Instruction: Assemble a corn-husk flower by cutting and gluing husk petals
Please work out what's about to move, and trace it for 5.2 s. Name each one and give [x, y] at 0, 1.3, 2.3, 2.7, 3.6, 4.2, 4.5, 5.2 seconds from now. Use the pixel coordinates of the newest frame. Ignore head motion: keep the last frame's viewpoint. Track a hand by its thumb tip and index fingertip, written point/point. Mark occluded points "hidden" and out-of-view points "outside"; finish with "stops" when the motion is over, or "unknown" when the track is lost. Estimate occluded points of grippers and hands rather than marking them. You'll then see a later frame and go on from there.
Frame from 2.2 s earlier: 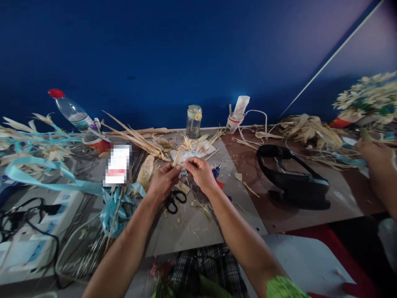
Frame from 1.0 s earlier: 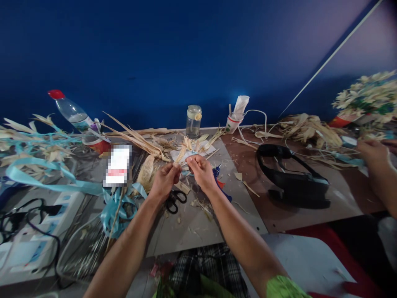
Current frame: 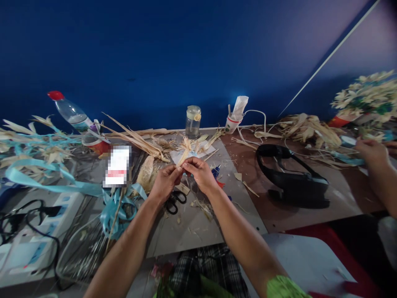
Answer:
right hand: [185, 164]/[185, 165] [189, 160]/[188, 162] [184, 165]/[183, 164] [192, 159]/[190, 156] [180, 168]/[179, 168] [182, 166]/[185, 168] stops

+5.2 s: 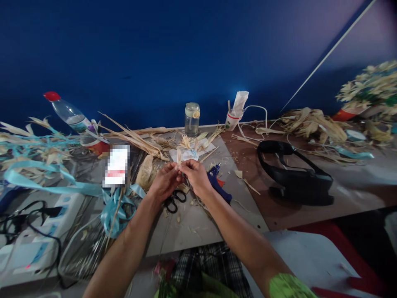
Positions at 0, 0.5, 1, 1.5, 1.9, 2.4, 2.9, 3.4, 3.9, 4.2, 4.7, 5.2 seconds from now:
blue hot glue gun: [216, 181] [216, 181] [216, 181] [216, 181] [216, 181] [216, 181] [216, 181] [211, 184] [215, 177] [242, 175] [214, 173] [214, 170]
left hand: [179, 168]/[178, 168] [182, 167]/[182, 169] [180, 165]/[179, 171] [182, 168]/[184, 168] [186, 171]/[185, 172] [178, 169]/[176, 168] [174, 171]/[174, 169] [176, 175]/[175, 172] [173, 174]/[174, 172] [175, 175]/[175, 172] [170, 169]/[170, 171] [173, 168]/[173, 171]
right hand: [178, 165]/[183, 167] [178, 166]/[189, 167] [182, 164]/[183, 163] [185, 161]/[187, 162] [186, 160]/[188, 161] [187, 158]/[190, 158] [198, 163]/[200, 168] [214, 193]/[219, 181] [220, 184]/[217, 175] [232, 180]/[227, 171] [206, 172]/[202, 171] [205, 172]/[205, 175]

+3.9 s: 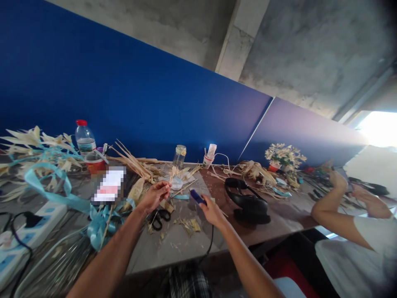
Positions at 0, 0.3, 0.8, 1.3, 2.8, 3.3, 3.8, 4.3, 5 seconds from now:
blue hot glue gun: [197, 198] [215, 188] [198, 186] [198, 186] [195, 186] [194, 187] [195, 185] [196, 185] [197, 190]
left hand: [169, 187]/[168, 188] [170, 188]/[169, 188] [166, 184]/[165, 187] [168, 185]/[167, 188] [168, 184]/[167, 186] [167, 183]/[166, 186] [168, 184]/[166, 186] [167, 183]/[166, 185] [162, 179]/[163, 186]
right hand: [200, 204]/[198, 198] [209, 191]/[206, 188] [193, 186]/[189, 187] [192, 187]/[190, 193] [189, 190]/[188, 193] [187, 191]/[187, 194] [189, 189]/[188, 194] [191, 188]/[190, 192] [192, 193]/[193, 192]

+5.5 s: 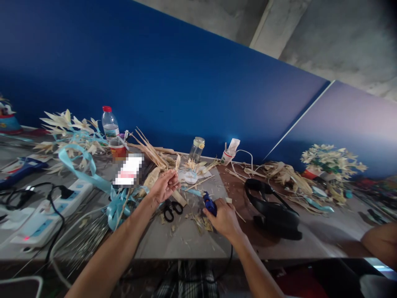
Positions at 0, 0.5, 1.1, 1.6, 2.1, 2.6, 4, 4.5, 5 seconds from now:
small corn-husk flower bud: [177, 163] [175, 162] [183, 167] [190, 170] [193, 170] [193, 170] [187, 167] [186, 166] [183, 164]
blue hot glue gun: [210, 204] [206, 207] [202, 209] stops
left hand: [176, 170]/[175, 178] [174, 170]/[172, 177] [179, 174]/[178, 182] [185, 177]/[182, 185] [187, 178]/[182, 185] [188, 178]/[183, 184] [183, 174]/[182, 179] [182, 175]/[184, 175] [182, 176]/[182, 176]
right hand: [206, 208]/[212, 207] [202, 212]/[211, 209] [189, 181]/[186, 179] [187, 178]/[187, 180] [190, 177]/[190, 180] [190, 177]/[188, 180] [191, 176]/[191, 170] [205, 170]/[205, 165] [233, 181]/[230, 186]

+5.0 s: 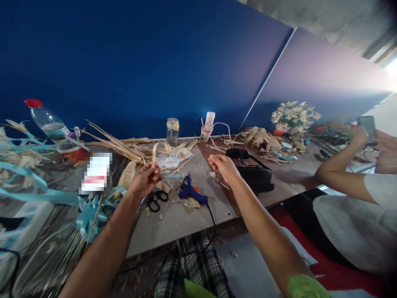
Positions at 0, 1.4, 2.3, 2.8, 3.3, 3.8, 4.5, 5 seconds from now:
wide corn-husk piece: hidden [171, 168] [169, 165] [171, 164] [178, 157] [171, 161] [168, 167] [169, 160]
left hand: [157, 166]/[156, 166] [156, 166]/[157, 167] [165, 167]/[159, 171] [166, 168]/[161, 168] [161, 168]/[161, 166] [162, 168]/[160, 169] [160, 166]/[158, 169] [158, 164]/[157, 165]
right hand: [210, 157]/[209, 163] [171, 168]/[174, 168] [171, 164]/[174, 171] [173, 161]/[176, 168] [182, 155]/[184, 164] [174, 160]/[176, 168] [171, 164]/[170, 165] [176, 161]/[177, 163]

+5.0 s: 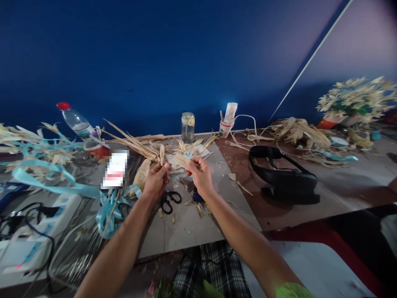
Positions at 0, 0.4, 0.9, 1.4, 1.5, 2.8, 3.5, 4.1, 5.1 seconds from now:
small corn-husk flower bud: [162, 155] [161, 153] [177, 160] [164, 156] [164, 156] [160, 154] [167, 154] [157, 156] [164, 156]
wide corn-husk piece: [182, 161] [173, 167] [182, 177] [179, 168] [180, 168] [186, 160] [177, 162] [167, 160] [173, 161]
left hand: [169, 164]/[169, 165] [172, 166]/[169, 168] [181, 173]/[179, 174] [173, 167]/[170, 170] [174, 167]/[170, 169] [169, 164]/[170, 160] [176, 167]/[173, 169] [168, 163]/[163, 168] [170, 165]/[170, 169]
right hand: [189, 162]/[190, 163] [176, 172]/[180, 172] [183, 166]/[184, 168] [184, 167]/[187, 169] [185, 167]/[187, 168] [199, 158]/[198, 157] [184, 168]/[187, 169] [190, 161]/[191, 170] [231, 161]/[233, 171]

